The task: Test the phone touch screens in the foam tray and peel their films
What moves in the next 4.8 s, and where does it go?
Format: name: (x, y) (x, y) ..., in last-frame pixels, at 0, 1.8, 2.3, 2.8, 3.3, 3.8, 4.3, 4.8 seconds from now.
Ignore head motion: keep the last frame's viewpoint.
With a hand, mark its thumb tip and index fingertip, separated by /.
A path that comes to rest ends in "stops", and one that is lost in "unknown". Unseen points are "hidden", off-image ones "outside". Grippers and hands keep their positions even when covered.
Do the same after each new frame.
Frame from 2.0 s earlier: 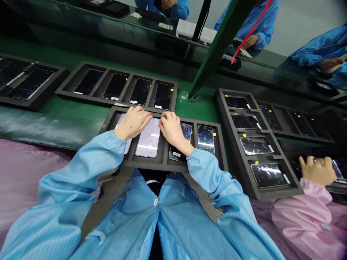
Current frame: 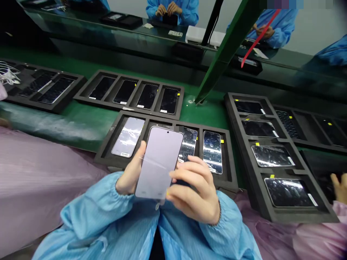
smartphone with lit lavender screen: (159, 163) hidden hidden (163, 189) (162, 189) (162, 187) (157, 188) (161, 182)
clear screen film with yellow tab: (152, 173) (157, 193) (155, 195) (153, 198) (155, 196) (156, 193) (152, 195) (156, 200)
right hand: (169, 193)/(167, 192) (178, 193)/(176, 199) (175, 189)/(174, 196) (178, 193)/(174, 200) (180, 210)/(178, 216) (179, 207)/(175, 210) (185, 222)/(179, 223) (178, 226)/(174, 223)

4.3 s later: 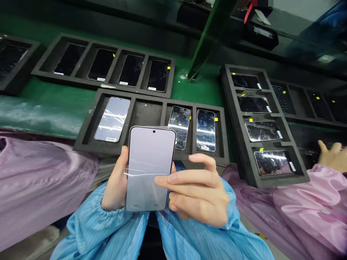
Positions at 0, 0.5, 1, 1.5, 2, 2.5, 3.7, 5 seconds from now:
smartphone with lit lavender screen: (150, 169) (154, 164) (163, 164) (157, 163) (164, 169) (156, 166) (150, 158) (162, 131)
clear screen film with yellow tab: (144, 177) (149, 181) (162, 163) (156, 153) (157, 170) (132, 165) (135, 143) (149, 114)
left hand: (129, 148)/(159, 152) (135, 143)/(168, 150) (154, 142)/(181, 159) (143, 139)/(176, 149) (153, 143)/(183, 162) (140, 142)/(175, 152) (131, 138)/(167, 146) (141, 115)/(179, 122)
right hand: (177, 202)/(172, 201) (168, 207)/(167, 202) (159, 132)/(164, 141) (179, 136)/(185, 146) (161, 133)/(163, 143) (175, 135)/(162, 139) (159, 155)/(153, 132) (183, 116)/(162, 100)

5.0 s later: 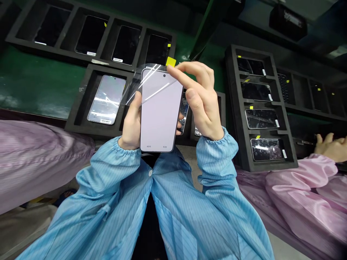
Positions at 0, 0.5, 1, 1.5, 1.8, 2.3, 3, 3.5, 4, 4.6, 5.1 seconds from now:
smartphone with lit lavender screen: (160, 110) (159, 113) (160, 116) (164, 115) (165, 118) (164, 116) (162, 114) (162, 115) (166, 130) (167, 130) (164, 129)
clear screen film with yellow tab: (146, 85) (147, 87) (147, 90) (135, 98) (126, 73) (119, 50) (123, 69) (124, 72) (107, 100) (111, 97) (111, 93)
left hand: (138, 91)/(179, 101) (139, 92)/(177, 103) (142, 94)/(178, 106) (148, 93)/(180, 107) (147, 92)/(182, 112) (146, 92)/(181, 111) (144, 92)/(178, 108) (144, 93)/(178, 108) (146, 102)/(187, 119) (145, 99)/(187, 119) (144, 102)/(184, 116)
right hand: (185, 90)/(162, 70) (185, 92)/(163, 73) (186, 92)/(165, 79) (166, 68)/(158, 67) (170, 62)/(167, 65) (170, 62)/(168, 67) (166, 71)/(166, 74) (166, 73)/(165, 76) (170, 76)/(168, 77) (172, 76)/(168, 76) (172, 77)/(168, 79)

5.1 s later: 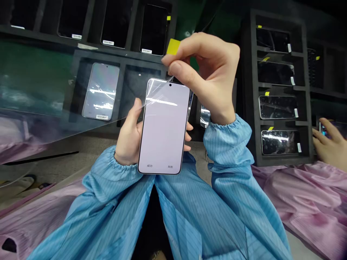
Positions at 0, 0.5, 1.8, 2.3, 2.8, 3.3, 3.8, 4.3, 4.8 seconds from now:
smartphone with lit lavender screen: (164, 126) (126, 96) (139, 98) stops
clear screen film with yellow tab: (89, 90) (126, 95) (139, 98) stops
black foam tray of four phones: (152, 97) (152, 97) (152, 97) (152, 97) (152, 97) (152, 97) (152, 97) (152, 97) (161, 100)
left hand: (139, 96)/(187, 112) (104, 70)/(139, 79) (84, 129)/(85, 109) (90, 128)/(85, 108) (82, 131)/(81, 107) (81, 134)/(76, 108) (80, 133)/(71, 106) (76, 123)/(64, 103) (77, 115)/(58, 91)
right hand: (170, 61)/(165, 65) (205, 87)/(197, 74) (130, 130)/(129, 120) (131, 131)/(126, 116) (130, 130)/(128, 113) (129, 130)/(128, 109) (130, 131)/(126, 113) (132, 130)/(125, 113) (250, 131)/(244, 125)

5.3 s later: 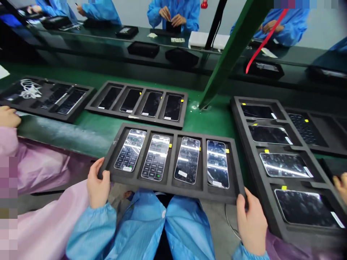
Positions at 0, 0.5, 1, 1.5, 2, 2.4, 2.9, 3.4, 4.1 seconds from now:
black foam tray of four phones: (172, 160) (167, 159) (142, 93) (144, 98) (146, 94) (143, 99) (138, 101) stops
black foam tray of four phones: (278, 149) (278, 149) (278, 149) (278, 149) (278, 149) (278, 149) (278, 149) (264, 156) (256, 206)
left hand: (107, 167)/(102, 159) (77, 161)/(84, 157) (89, 94)/(89, 95) (102, 102)/(95, 104) (158, 113)/(153, 108) (153, 113)/(148, 108) unknown

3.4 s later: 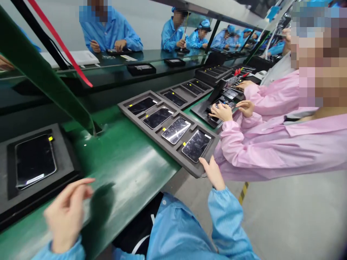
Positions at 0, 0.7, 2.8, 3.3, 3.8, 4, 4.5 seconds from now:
black foam tray of four phones: (168, 126) (184, 162) (132, 183) (50, 255) stops
left hand: (84, 182)/(88, 181) (140, 167)/(142, 165) outside unknown
right hand: (199, 156)/(202, 151) (247, 207)/(246, 189) (159, 206)/(144, 202) outside (138, 184)/(136, 174) (135, 183)/(132, 172) (136, 188)/(133, 183)

